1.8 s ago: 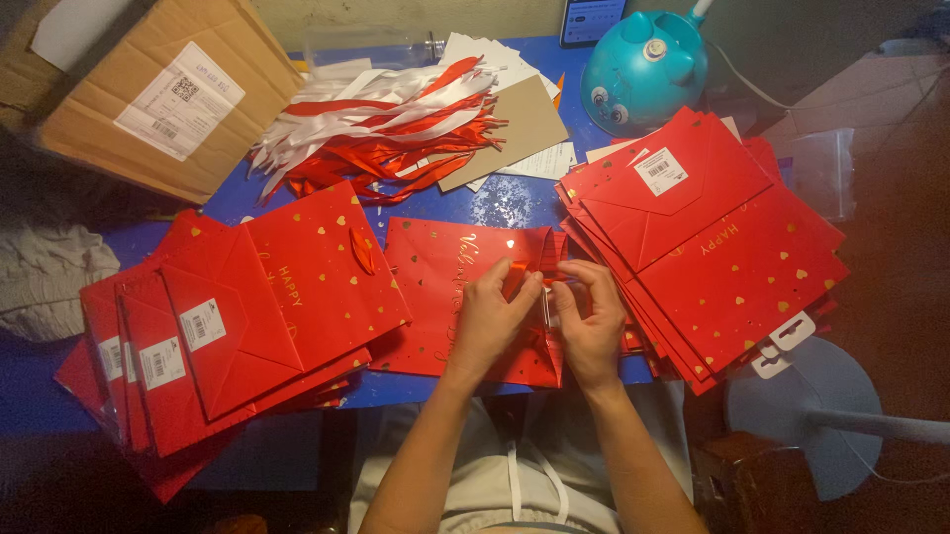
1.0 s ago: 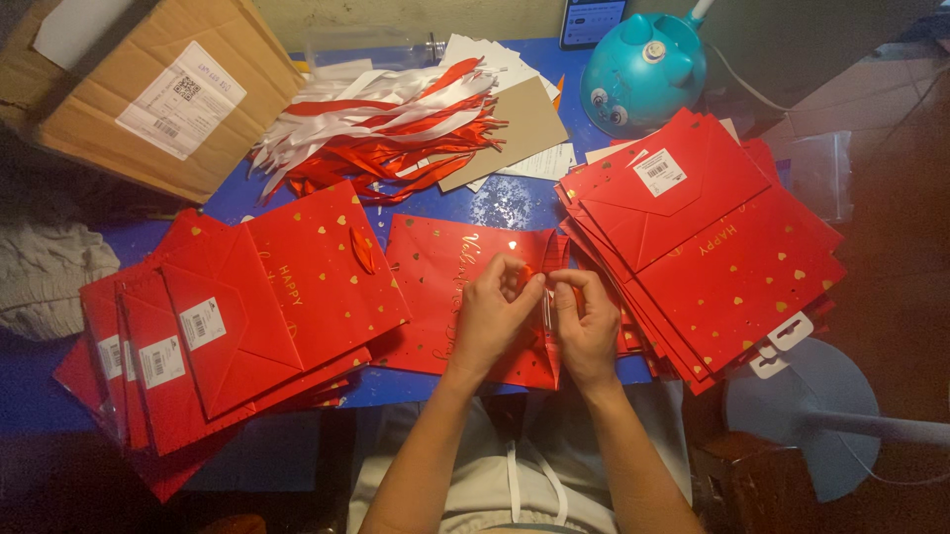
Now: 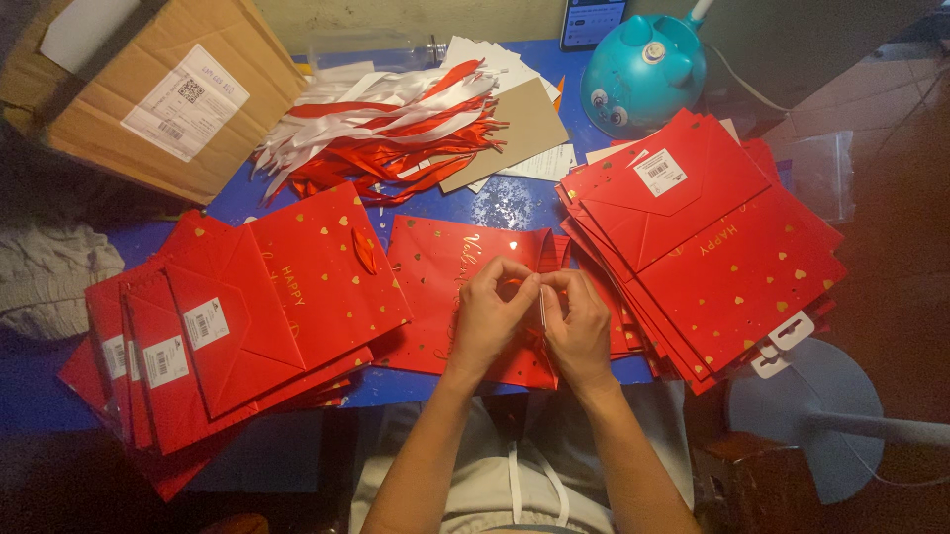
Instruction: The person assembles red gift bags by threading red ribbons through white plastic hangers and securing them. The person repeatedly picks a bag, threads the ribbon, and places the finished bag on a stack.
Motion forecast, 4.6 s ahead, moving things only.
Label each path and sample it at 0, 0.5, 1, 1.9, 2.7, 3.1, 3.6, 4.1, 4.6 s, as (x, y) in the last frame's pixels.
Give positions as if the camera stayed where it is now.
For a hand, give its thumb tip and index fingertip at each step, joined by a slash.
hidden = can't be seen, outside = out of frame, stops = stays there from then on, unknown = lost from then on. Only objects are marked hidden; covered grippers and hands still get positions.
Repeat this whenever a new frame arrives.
red gift bag with white hanger: (463, 301) (464, 301) (465, 300) (467, 301) (477, 309) (561, 264) (525, 301) (529, 284) (520, 318)
red satin ribbon: (531, 279) (533, 278) (554, 281) (580, 286) hidden hidden hidden hidden hidden
red gift bag with ribbon handle: (288, 297) (288, 297) (288, 297) (288, 297) (288, 297) (288, 297) (288, 297) (288, 297) (266, 270)
left hand: (536, 276)/(527, 275) (537, 277)/(528, 280) (539, 277)/(529, 282) (540, 279)/(531, 285) (552, 313)/(537, 302) (632, 404)/(610, 381) (593, 368)/(574, 330) (540, 298)/(534, 270) (456, 268)/(428, 237)
right hand: (544, 287)/(546, 281) (544, 288)/(549, 263) (566, 286)/(560, 280) (641, 329)/(652, 315) (578, 293)/(525, 291) (719, 324)/(662, 298) (586, 373)/(561, 348) (567, 365)/(560, 328) (592, 346)/(585, 327)

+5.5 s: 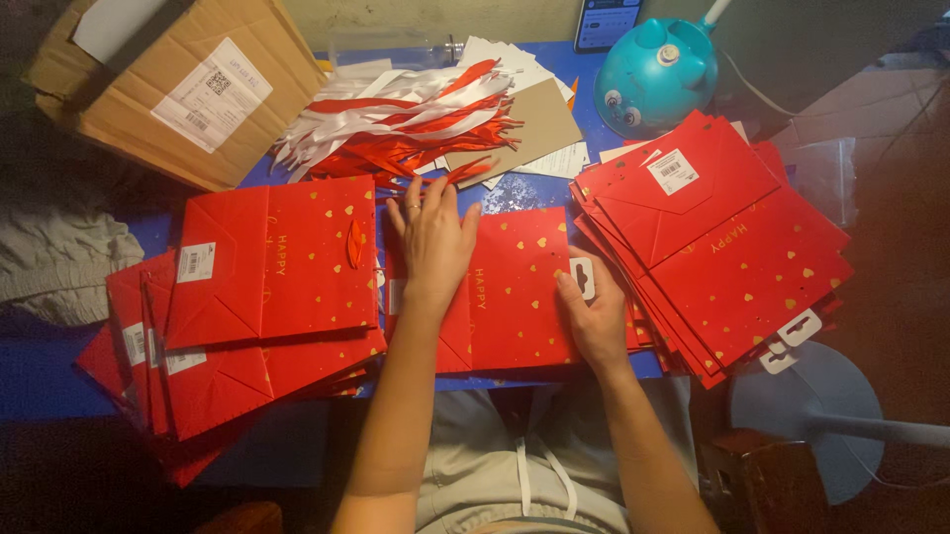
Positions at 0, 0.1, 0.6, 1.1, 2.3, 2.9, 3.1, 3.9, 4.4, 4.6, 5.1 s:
red gift bag with white hanger: (487, 291) (487, 290) (471, 302) (482, 324) (465, 274) stops
red satin ribbon: (457, 175) (453, 179) (481, 238) (655, 291) (625, 326) (637, 338) stops
left hand: (481, 202)/(452, 184) (493, 206)/(472, 181) (556, 305)/(560, 277) (555, 300)/(556, 276) (514, 296)/(511, 292) (513, 305)/(510, 294) (512, 307)/(510, 294) (523, 310)/(518, 297) (525, 312)/(519, 297) (525, 312)/(520, 295) (518, 304)/(518, 289)
right hand: (562, 276)/(563, 261) (564, 275)/(570, 247) (572, 279)/(574, 248) (844, 378)/(857, 341) (537, 305)/(531, 294) (530, 325)/(533, 316) (530, 323)/(533, 314) (529, 321)/(533, 318) (531, 325)/(533, 314) (530, 319)/(534, 314) (533, 313)/(527, 298)

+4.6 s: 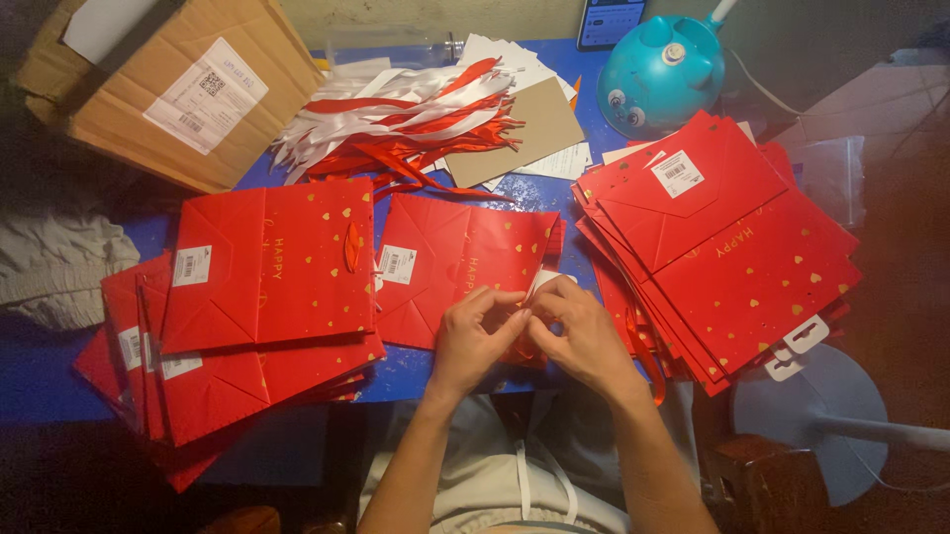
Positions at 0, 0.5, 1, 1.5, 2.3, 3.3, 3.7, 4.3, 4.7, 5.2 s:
red satin ribbon: (641, 344) (642, 344) (508, 303) (508, 302) (506, 317) (504, 303) (498, 311) (506, 303) (503, 305) (502, 288)
left hand: (526, 314)/(521, 297) (519, 306)/(519, 291) (508, 292)/(507, 280) (498, 287)/(500, 286) (526, 312)/(514, 286) (495, 283)/(495, 282) (523, 305)/(521, 298) (525, 302)/(516, 292) (506, 290)/(505, 292) (519, 303)/(500, 283)
right hand: (531, 321)/(535, 316) (534, 315)/(528, 300) (537, 313)/(529, 294) (540, 314)/(530, 296) (541, 315)/(531, 296) (542, 317)/(532, 299) (540, 316)/(534, 298) stops

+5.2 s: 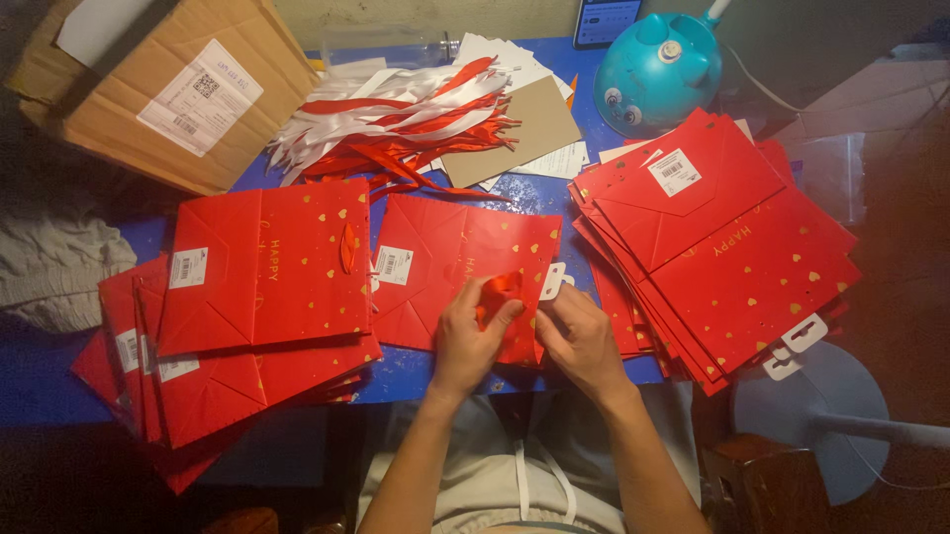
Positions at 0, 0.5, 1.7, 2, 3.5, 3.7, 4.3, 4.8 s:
red satin ribbon: (500, 288) (504, 298) (500, 326) (478, 336) (517, 329) stops
left hand: (517, 303)/(498, 283) (520, 308)/(507, 291) (441, 357)/(454, 368) (340, 392)/(360, 410) (520, 270)/(524, 245) (523, 273)/(532, 245) (539, 278)/(531, 253) (531, 272)/(527, 270)
right hand: (536, 313)/(537, 302) (533, 311)/(540, 302) (538, 307)/(537, 292) (539, 309)/(538, 292) (543, 277)/(550, 238) (532, 286)/(531, 253) (538, 280)/(535, 274) (533, 288)/(539, 281)

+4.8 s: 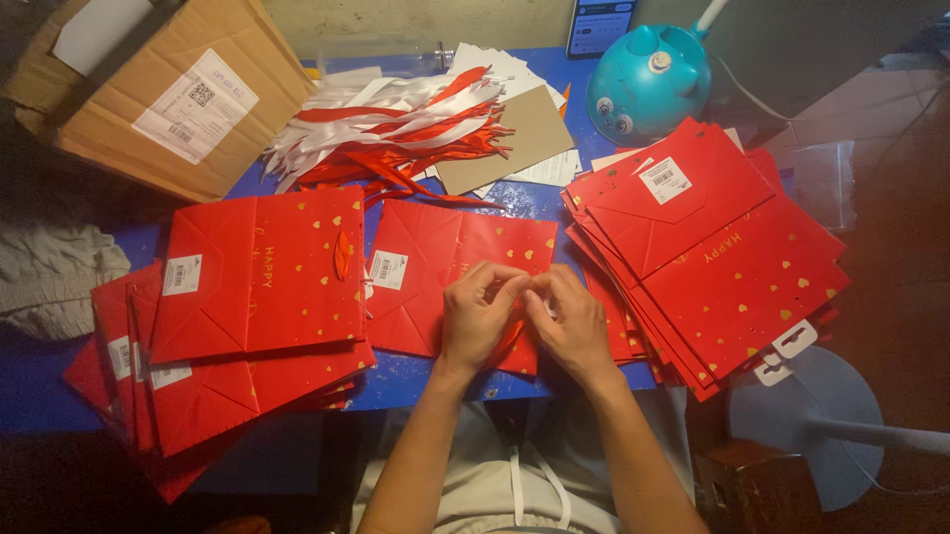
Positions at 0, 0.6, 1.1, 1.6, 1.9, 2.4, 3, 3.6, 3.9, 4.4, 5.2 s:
red gift bag with white hanger: (459, 285) (459, 285) (454, 300) (455, 308) stops
red satin ribbon: (511, 337) (511, 339) (509, 346) (510, 352) (511, 352) (509, 351) (509, 350) (509, 350) (510, 350) (512, 342) (516, 306)
left hand: (526, 279)/(522, 277) (531, 283)/(528, 275) (525, 280)/(523, 270) (519, 276)/(515, 261) (520, 275)/(515, 268) (517, 277)/(513, 274) (524, 283)/(517, 281) (527, 281)/(510, 282) (533, 281)/(516, 284) (544, 289)/(514, 270) (557, 332)/(525, 264)
right hand: (528, 294)/(534, 287) (532, 291)/(535, 285) (537, 281)/(559, 239) (530, 276)/(537, 274) (531, 276)/(536, 278) (531, 278)/(536, 274) (538, 280)/(536, 270) (569, 288)/(536, 277) (544, 290)/(531, 280) (543, 289)/(539, 276) (545, 286)/(541, 270)

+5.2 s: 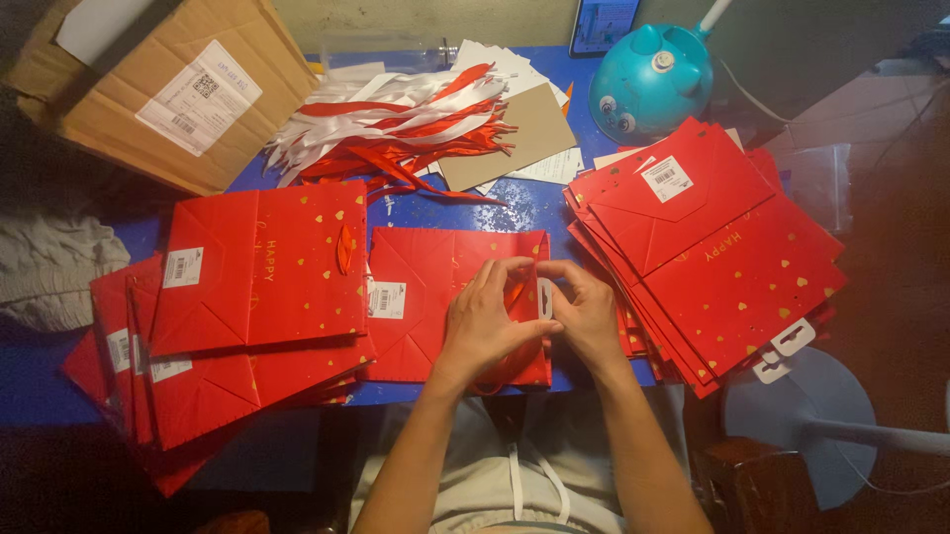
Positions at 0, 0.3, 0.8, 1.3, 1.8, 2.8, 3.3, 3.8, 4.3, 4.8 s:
red satin ribbon: (515, 304) (515, 304) (513, 302) (546, 278) (547, 275) (559, 275) (562, 281) (576, 278) (602, 286) (555, 294)
left hand: (557, 330)/(525, 262) (555, 326)/(520, 263) (546, 308)/(517, 264) (534, 294)/(522, 284) (542, 302)/(526, 283) (553, 314)/(529, 281) stops
right hand: (545, 284)/(540, 268) (548, 281)/(545, 272) (542, 282)/(543, 270) (571, 272)/(573, 267) (559, 271)/(559, 269) (558, 279)/(560, 268) (550, 281)/(553, 261) (561, 272)/(569, 263) (600, 270)/(604, 266) (549, 286)/(558, 268)

